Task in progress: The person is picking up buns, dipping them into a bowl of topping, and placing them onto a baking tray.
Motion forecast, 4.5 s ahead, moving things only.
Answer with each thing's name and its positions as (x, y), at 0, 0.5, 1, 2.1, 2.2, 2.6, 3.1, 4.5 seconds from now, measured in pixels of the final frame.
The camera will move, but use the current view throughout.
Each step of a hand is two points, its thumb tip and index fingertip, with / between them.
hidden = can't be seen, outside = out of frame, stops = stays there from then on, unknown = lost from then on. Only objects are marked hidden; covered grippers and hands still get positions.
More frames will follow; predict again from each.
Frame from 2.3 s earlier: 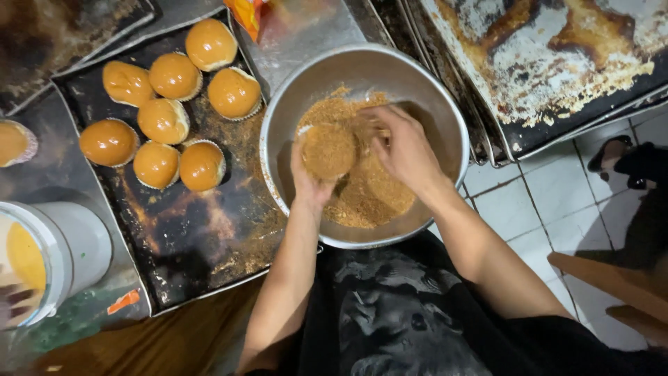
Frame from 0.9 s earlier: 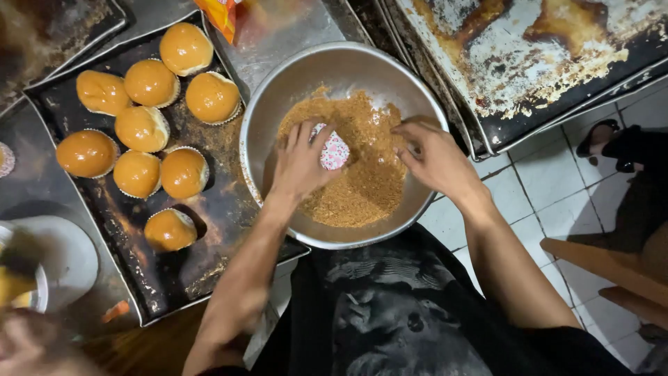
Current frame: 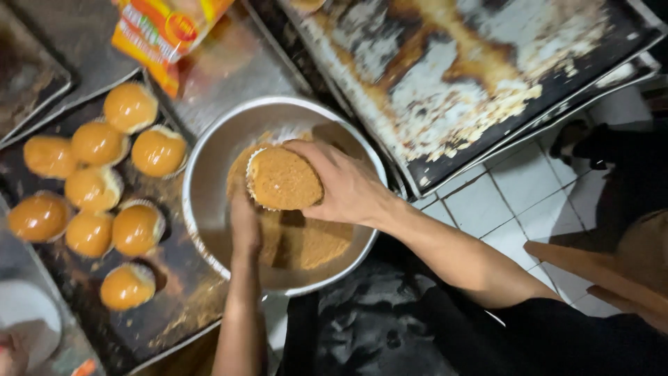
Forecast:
glazed bun in paper cup: (127, 286) (127, 286) (127, 286) (127, 279) (129, 283) (142, 272) (206, 226) (265, 207)
left hand: (242, 180)/(247, 163) (280, 202)/(272, 187) (219, 237)/(206, 223) (151, 281)/(114, 294) (145, 289)/(115, 294) (105, 293)/(117, 254) (163, 229)/(184, 210) (238, 199)/(268, 191)

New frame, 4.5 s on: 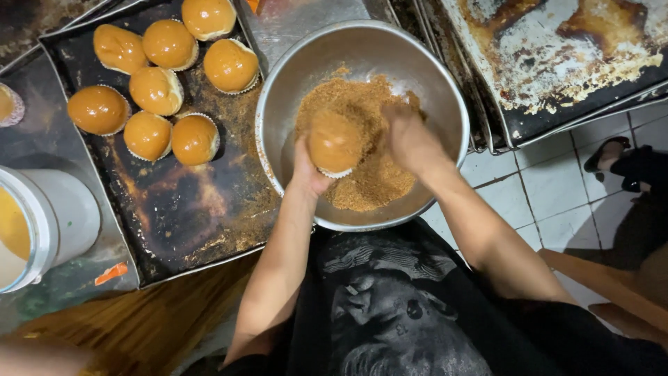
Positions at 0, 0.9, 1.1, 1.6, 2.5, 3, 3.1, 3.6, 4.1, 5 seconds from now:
glazed bun in paper cup: (334, 144) (333, 135) (324, 135) (344, 145) (332, 115) (351, 122) (388, 100) outside outside outside
glazed bun in paper cup: hidden hidden hidden hidden (174, 200) (174, 200) (174, 200) (174, 200) (174, 200) (188, 187)
left hand: (310, 130)/(336, 130) (303, 127)/(330, 119) (298, 126)/(323, 119) (321, 114)/(350, 117) (347, 130)/(333, 95) (330, 90)/(342, 98) (339, 92)/(339, 100) (390, 123)/(375, 110) (248, 173)/(233, 167) (194, 198)/(161, 199)
right hand: (383, 139)/(371, 122) (353, 207)/(350, 196) (376, 193)/(365, 183) (362, 121)/(351, 105) (400, 150)/(399, 119) (349, 157)/(371, 75) (379, 141)/(410, 51) (469, 8)/outside (477, 16)/outside (313, 180)/(310, 160)

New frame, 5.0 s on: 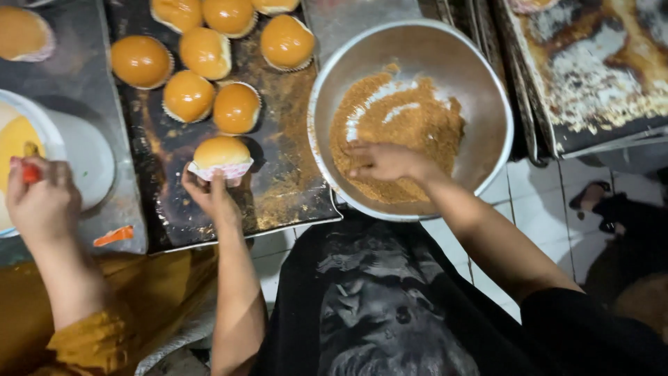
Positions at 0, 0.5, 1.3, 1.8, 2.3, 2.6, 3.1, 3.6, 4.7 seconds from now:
glazed bun in paper cup: (221, 159) (267, 138) (372, 110) (375, 112) (400, 127) (384, 129) (383, 124) (374, 120) (377, 130)
left hand: (221, 172)/(187, 168) (224, 136)/(250, 114) (343, 91)/(349, 93) (348, 95)/(363, 98) (378, 99)/(402, 105) (356, 108)/(375, 114) (360, 99)/(379, 105) (347, 104)/(365, 102) (371, 106)/(371, 114)
right hand: (350, 170)/(345, 152) (375, 185)/(369, 175) (409, 138)/(410, 121) (384, 200)/(384, 181) (431, 112)/(426, 100) (430, 152)/(428, 137) (413, 143)/(406, 133) (401, 198)/(389, 192) (425, 183)/(423, 176)

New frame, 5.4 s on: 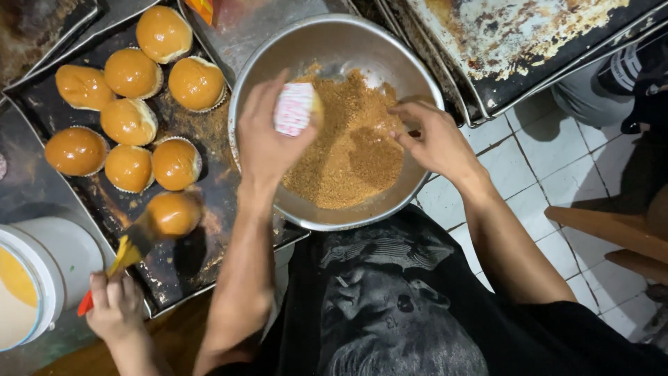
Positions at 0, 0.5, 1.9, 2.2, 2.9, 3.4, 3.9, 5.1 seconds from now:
glazed bun in paper cup: (297, 109) (320, 126) outside outside stops
glazed bun in paper cup: (174, 213) (174, 213) (174, 213) (174, 213) (189, 201) (186, 199) (203, 185) (301, 121)
left hand: (314, 118)/(287, 76) (330, 145)/(322, 100) (335, 116)/(313, 103) (263, 160)/(240, 149) (223, 201)/(153, 211) (185, 223)/(161, 198) (168, 196)/(194, 159) (274, 122)/(295, 114)
right hand: (392, 135)/(387, 112) (380, 157)/(373, 134) outside outside (320, 125)/(303, 103) (314, 201)/(295, 188) (337, 183)/(307, 170) (347, 154)/(352, 128)

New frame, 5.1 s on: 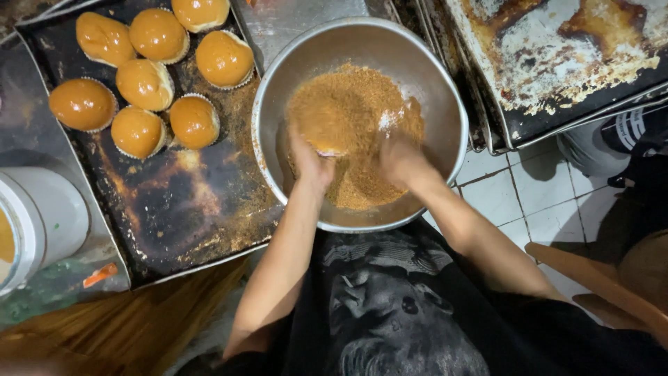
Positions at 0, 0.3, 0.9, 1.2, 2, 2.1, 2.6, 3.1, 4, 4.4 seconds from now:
glazed bun in paper cup: (325, 123) (320, 131) (332, 141) (327, 142) (326, 137) (327, 139) (322, 138) (336, 149) (326, 82) (463, 76)
left hand: (296, 119)/(317, 115) (289, 121)/(314, 117) (304, 126)/(329, 126) (301, 126)/(326, 127) (300, 121)/(322, 122) (304, 119)/(326, 120) (296, 120)/(319, 121) (305, 121)/(333, 125) (339, 87)/(328, 58) (430, 49)/(435, 57)
right hand: (364, 163)/(371, 139) (386, 185)/(373, 175) (355, 195)/(345, 177) (393, 202)/(388, 197) (367, 202)/(373, 193) (367, 180)/(367, 174) (343, 208)/(339, 190) (374, 143)/(372, 116) (445, 157)/(437, 108) (487, 115)/(508, 7)

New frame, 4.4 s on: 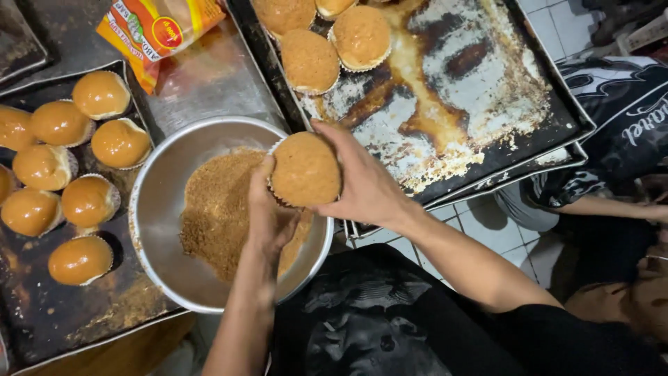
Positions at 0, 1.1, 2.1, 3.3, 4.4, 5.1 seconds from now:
glazed bun in paper cup: (80, 260) (80, 260) (51, 267) (217, 206) (208, 219) (201, 218)
left hand: (262, 152)/(290, 149) (100, 287)/(47, 305) (28, 298)/(29, 269) (172, 193)/(203, 185) (172, 202)/(209, 196) (165, 198)/(195, 194)
right hand: (310, 212)/(316, 123) (281, 211)/(265, 190) (188, 265)/(198, 246) (242, 215)/(238, 188) (219, 286)/(235, 281) (232, 228)/(224, 208)

